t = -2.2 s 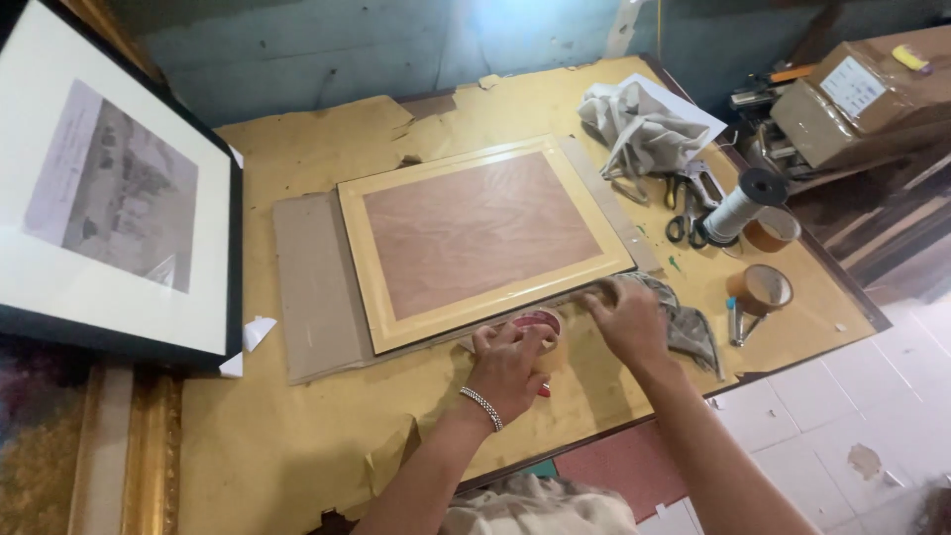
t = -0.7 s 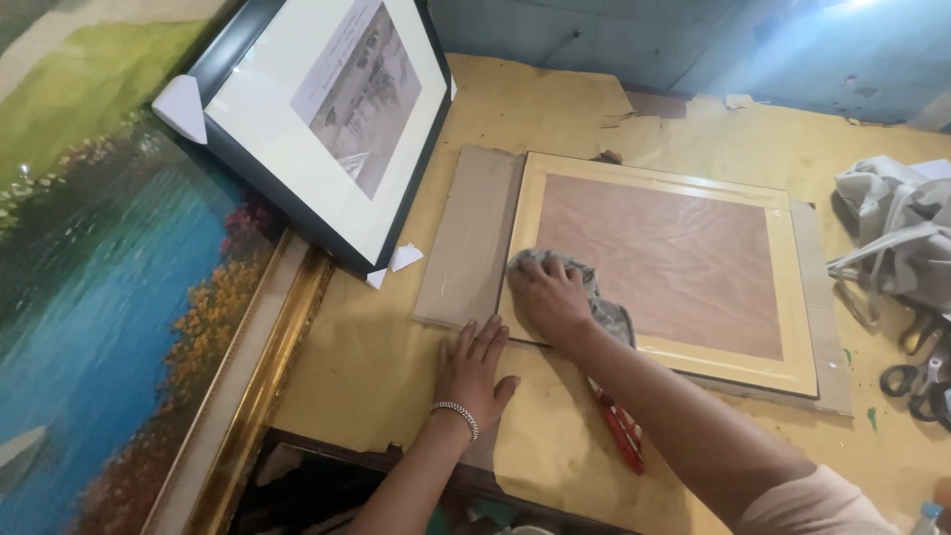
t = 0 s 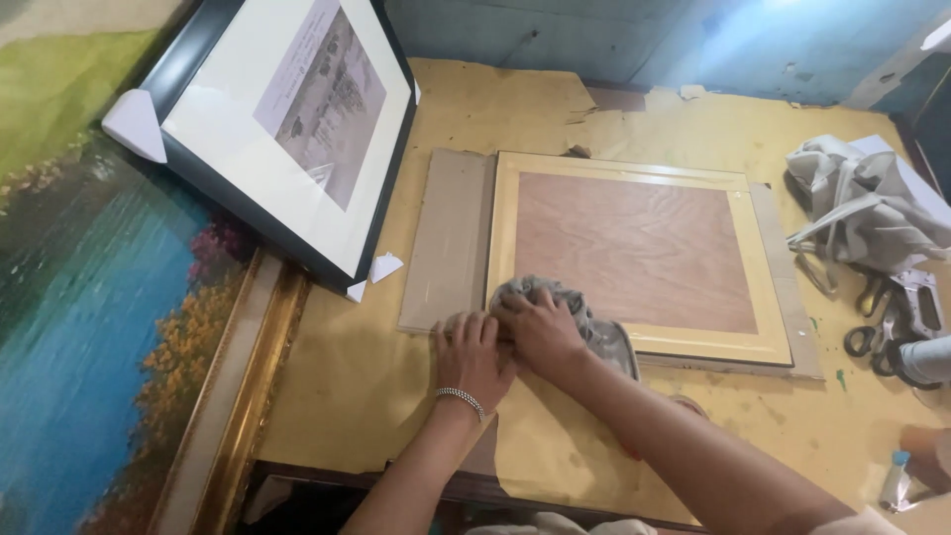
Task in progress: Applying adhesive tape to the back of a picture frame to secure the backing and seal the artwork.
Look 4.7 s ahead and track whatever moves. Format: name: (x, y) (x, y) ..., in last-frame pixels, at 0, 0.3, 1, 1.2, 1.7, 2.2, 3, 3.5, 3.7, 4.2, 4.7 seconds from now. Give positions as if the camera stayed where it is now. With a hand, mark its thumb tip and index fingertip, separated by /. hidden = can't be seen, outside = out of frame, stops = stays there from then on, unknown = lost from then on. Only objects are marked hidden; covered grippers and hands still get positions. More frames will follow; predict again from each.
small gray rag: (580, 320) (574, 298) (559, 191) (564, 208) (570, 314) (549, 200) (548, 335) (545, 400) (547, 421) (543, 427) (549, 418)
left hand: (513, 361)/(494, 324) (517, 349)/(498, 316) (516, 339)/(508, 301) (514, 342)/(506, 304) (511, 357)/(501, 325) (511, 340)/(500, 310) (507, 341)/(490, 316) (490, 357)/(485, 332) (486, 368)/(484, 333) stops
right hand: (513, 343)/(495, 313) (507, 303)/(496, 271) (515, 191)/(504, 174) (513, 215)/(503, 179) (509, 323)/(491, 293) (505, 192)/(487, 188) (508, 266)/(500, 261) (505, 333)/(489, 300) (498, 351)/(482, 322) (502, 353)/(488, 326) (507, 344)/(491, 322)

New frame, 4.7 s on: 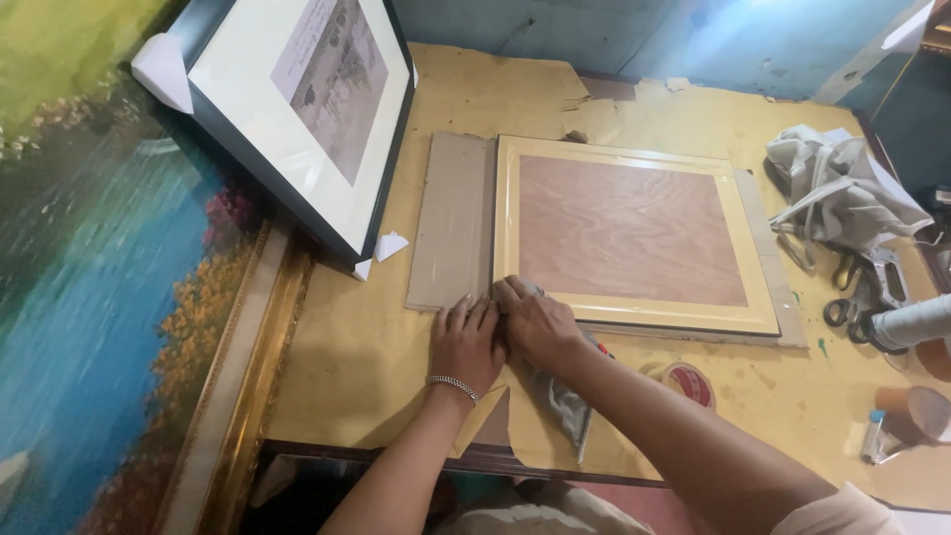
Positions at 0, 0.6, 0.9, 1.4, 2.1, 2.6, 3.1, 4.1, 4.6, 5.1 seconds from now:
small gray rag: (562, 389) (545, 334) (547, 325) (540, 284) (540, 251) (567, 376) (689, 308) (795, 382) stops
left hand: (496, 346)/(496, 305) (500, 300)/(495, 276) (504, 304)/(500, 279) (508, 301)/(504, 270) (514, 300)/(503, 270) (505, 308)/(493, 273) (502, 284)/(498, 279) (766, 261)/(802, 282) (802, 273)/(793, 278) (658, 240)/(668, 296)
right hand: (518, 318)/(501, 299) (507, 275)/(501, 246) (503, 262)/(501, 230) (509, 217)/(503, 188) (510, 183)/(500, 160) (509, 311)/(501, 291) (744, 251)/(731, 247) (847, 294)/(838, 250) (814, 257)/(804, 263) (858, 286)/(796, 281)

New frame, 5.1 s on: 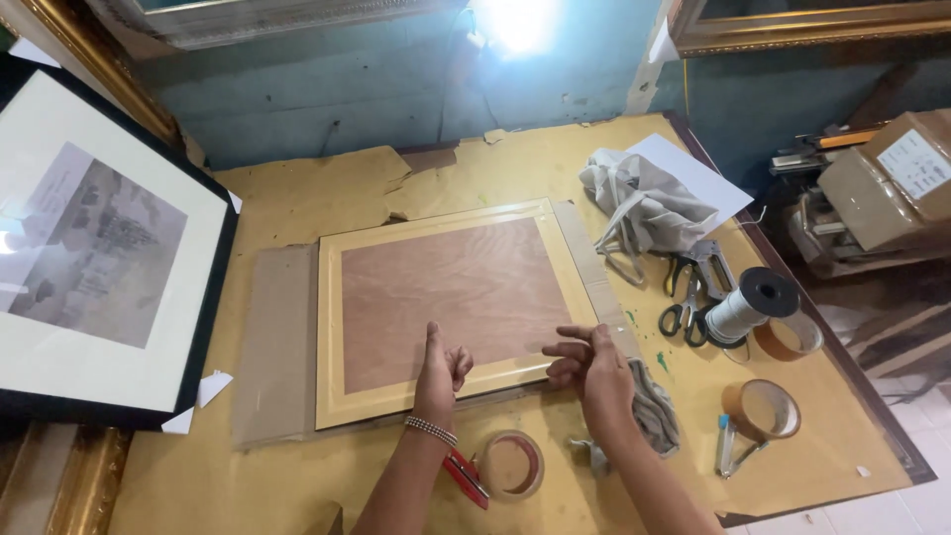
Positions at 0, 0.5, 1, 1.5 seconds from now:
picture frame with taped plywood back: (449, 308) (449, 308) (452, 306) (419, 227)
left hand: (431, 323)/(458, 373) (312, 345)/(295, 344) (333, 321)/(306, 340) (213, 250)/(245, 260)
right hand: (604, 325)/(557, 331) (559, 294)/(572, 277) (559, 261)/(576, 267) (619, 181)/(578, 195)

